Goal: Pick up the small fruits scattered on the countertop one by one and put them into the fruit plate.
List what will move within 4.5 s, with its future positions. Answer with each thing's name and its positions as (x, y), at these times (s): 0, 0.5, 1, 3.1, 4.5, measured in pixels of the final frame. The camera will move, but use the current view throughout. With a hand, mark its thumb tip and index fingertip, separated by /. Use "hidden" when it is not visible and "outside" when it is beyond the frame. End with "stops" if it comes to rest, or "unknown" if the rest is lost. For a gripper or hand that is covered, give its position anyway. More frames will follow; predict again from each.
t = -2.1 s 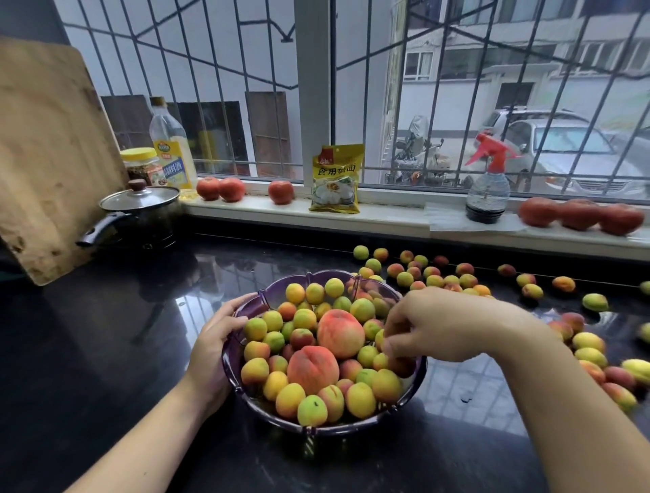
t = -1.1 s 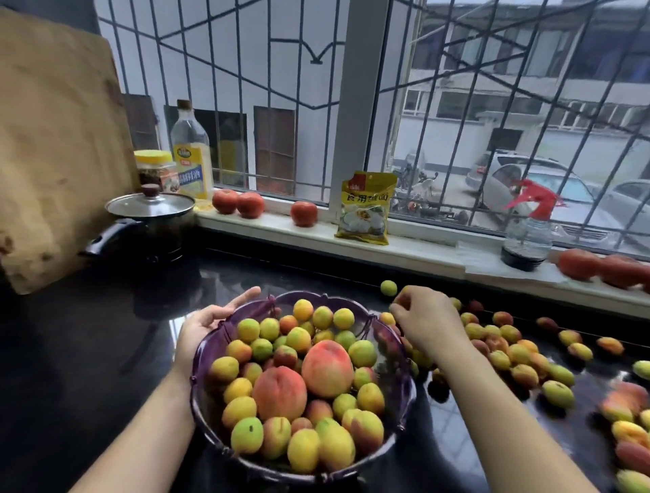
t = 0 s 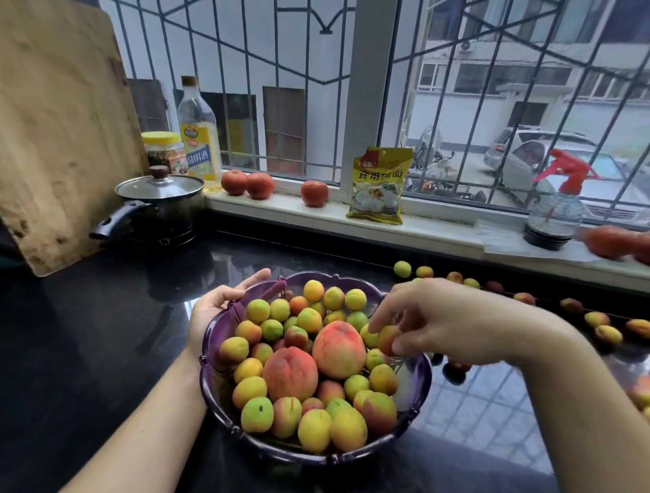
small red-orange apricot: (389, 340) (397, 354) stops
small green apricot with red blush: hidden hidden (461, 361) (397, 394) (397, 394)
right hand: (388, 346)/(368, 334) (389, 363)/(379, 339) (445, 353)/(462, 352) (444, 344)/(435, 329) (393, 318)/(367, 300)

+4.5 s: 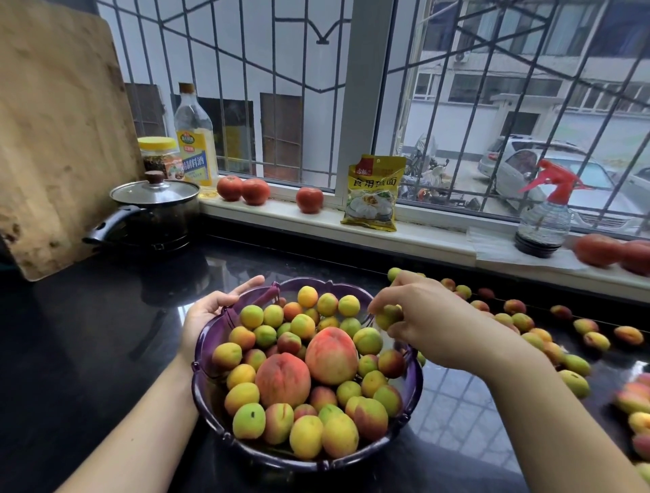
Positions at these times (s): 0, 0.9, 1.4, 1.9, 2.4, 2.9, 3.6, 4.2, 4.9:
purple plastic fruit bowl: (307, 374) (305, 374) (303, 374) (312, 379) (331, 390) (331, 391) (324, 396) (319, 406) (321, 421)
small green apricot with red blush: (388, 316) (364, 327) stops
small green apricot: hidden hidden hidden (430, 286) (403, 292) (370, 305) (329, 320) stops
small green and red apricot: hidden (443, 339) (443, 339) (443, 339) (443, 339) (443, 339) (443, 338) (428, 287) (355, 414)
left hand: (247, 300)/(268, 279) (243, 297)/(270, 278) (232, 301)/(259, 286) (245, 303)/(270, 284) (272, 316)/(296, 288) (273, 319)/(297, 289) (252, 318)/(285, 284) (260, 313)/(291, 284) (260, 310)/(292, 289)
right hand: (385, 324)/(360, 306) (473, 279)/(455, 271) (412, 339)/(415, 334) (428, 268)/(410, 277) (393, 296)/(380, 287) (369, 317)/(382, 308) (450, 327)/(443, 319) (414, 295)/(414, 284) (345, 438)/(344, 405)

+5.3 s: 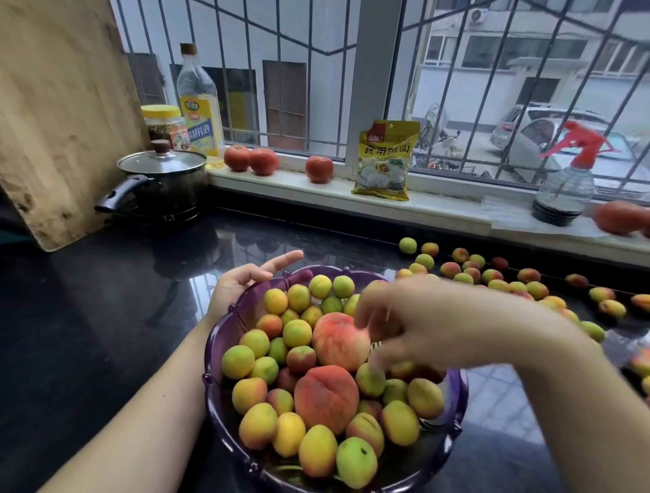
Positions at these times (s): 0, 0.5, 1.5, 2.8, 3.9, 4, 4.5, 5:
small yellow-orange apricot: (426, 297) (421, 300) (421, 293) (379, 352) stops
small yellow-green apricot: hidden hidden hidden (432, 292) (379, 312) (379, 315) (379, 326) (379, 326)
right hand: (364, 365)/(358, 335) (422, 286)/(422, 285) (414, 297)/(401, 288) (432, 281)/(430, 267) (375, 322)/(354, 306) (377, 322)/(352, 308) (380, 321)/(355, 312) (445, 267)/(438, 256)

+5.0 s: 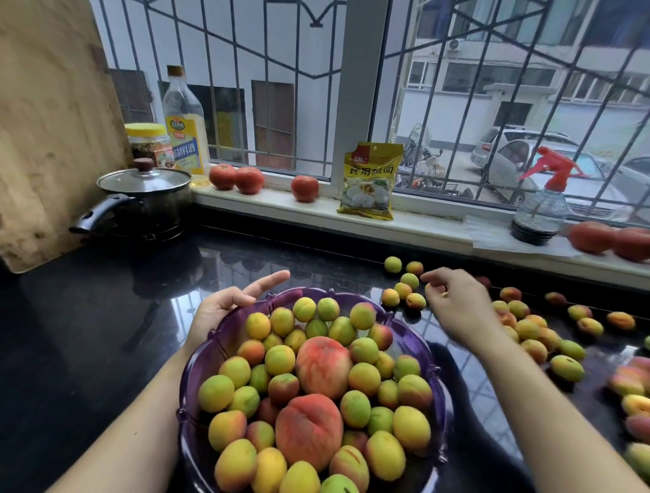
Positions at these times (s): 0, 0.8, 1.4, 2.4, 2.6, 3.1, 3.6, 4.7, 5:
purple plastic fruit bowl: (315, 401) (318, 401) (318, 401) (321, 402) (325, 401) (321, 400) (323, 400) (327, 393) (329, 391)
small yellow-green apricot with red patch: (439, 288) (416, 259) (399, 335) (387, 325) (340, 317) (343, 329) (348, 331) stops
small yellow apricot: (390, 298) (390, 298) (390, 298) hidden hidden hidden (389, 296) (318, 321) (319, 322)
right hand: (429, 287)/(422, 276) (412, 258)/(396, 245) (392, 342)/(369, 327) (378, 331)/(366, 315) (330, 321)/(320, 302) (333, 310)/(326, 306) (386, 301)/(376, 272) (307, 317)/(306, 311) (312, 317)/(311, 310)

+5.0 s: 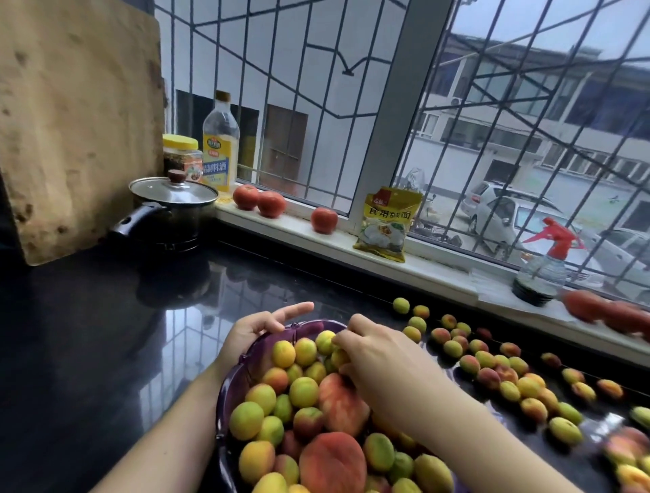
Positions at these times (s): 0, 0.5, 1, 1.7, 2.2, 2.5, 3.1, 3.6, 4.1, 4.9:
purple plastic fruit bowl: (345, 429) (344, 432) (342, 437) (339, 442) (345, 438) (346, 437) (343, 440) (340, 441) (340, 449) (342, 450)
small yellow apricot: (411, 334) (413, 336) (415, 338) (378, 317) (319, 361) (318, 366) stops
small green apricot: (417, 324) (417, 324) (417, 324) (417, 324) (417, 324) (417, 324) (415, 324) (425, 328) (375, 358) (291, 442)
right hand: (341, 353)/(338, 345) (401, 332)/(403, 316) (405, 342)/(410, 325) (375, 330)/(359, 304) (326, 366)/(302, 352) (318, 365)/(300, 358) (411, 331)/(415, 309) (419, 325)/(422, 321) (353, 369)/(341, 345) (285, 441)/(270, 424)

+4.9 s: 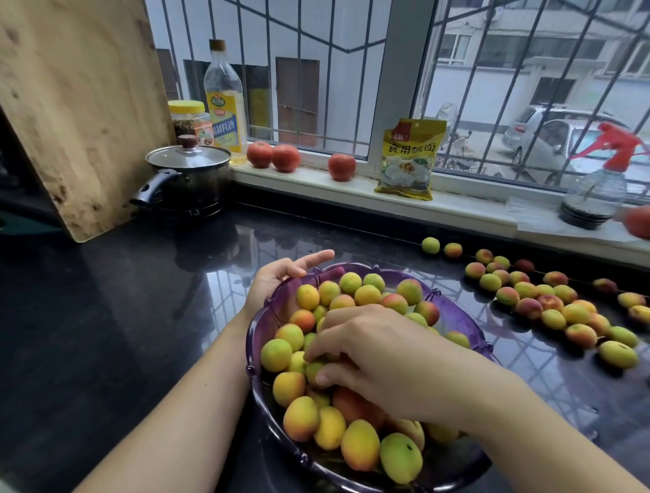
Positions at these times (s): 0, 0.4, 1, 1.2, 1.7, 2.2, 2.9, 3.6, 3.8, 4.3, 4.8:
purple plastic fruit bowl: (373, 380) (372, 381) (376, 372) (378, 370) (381, 367) (378, 373) (384, 373) (379, 372) stops
small round green apricot: (431, 245) (431, 245) (431, 245) (432, 240) (435, 229) (439, 218) (313, 327) (317, 338) stops
small yellow apricot with red blush: (453, 250) (453, 250) (453, 250) (453, 250) (453, 250) (453, 250) (453, 250) (453, 250) (453, 250) (449, 241) (445, 232)
right hand: (310, 370)/(296, 356) (315, 377)/(298, 341) (440, 235)/(428, 234) (414, 246)/(411, 228) (422, 248)/(427, 236) (426, 220)/(419, 220) (298, 327)/(288, 314) (408, 232)/(395, 234) (460, 257)/(452, 250) (448, 260)/(446, 250) (438, 248)/(433, 234)

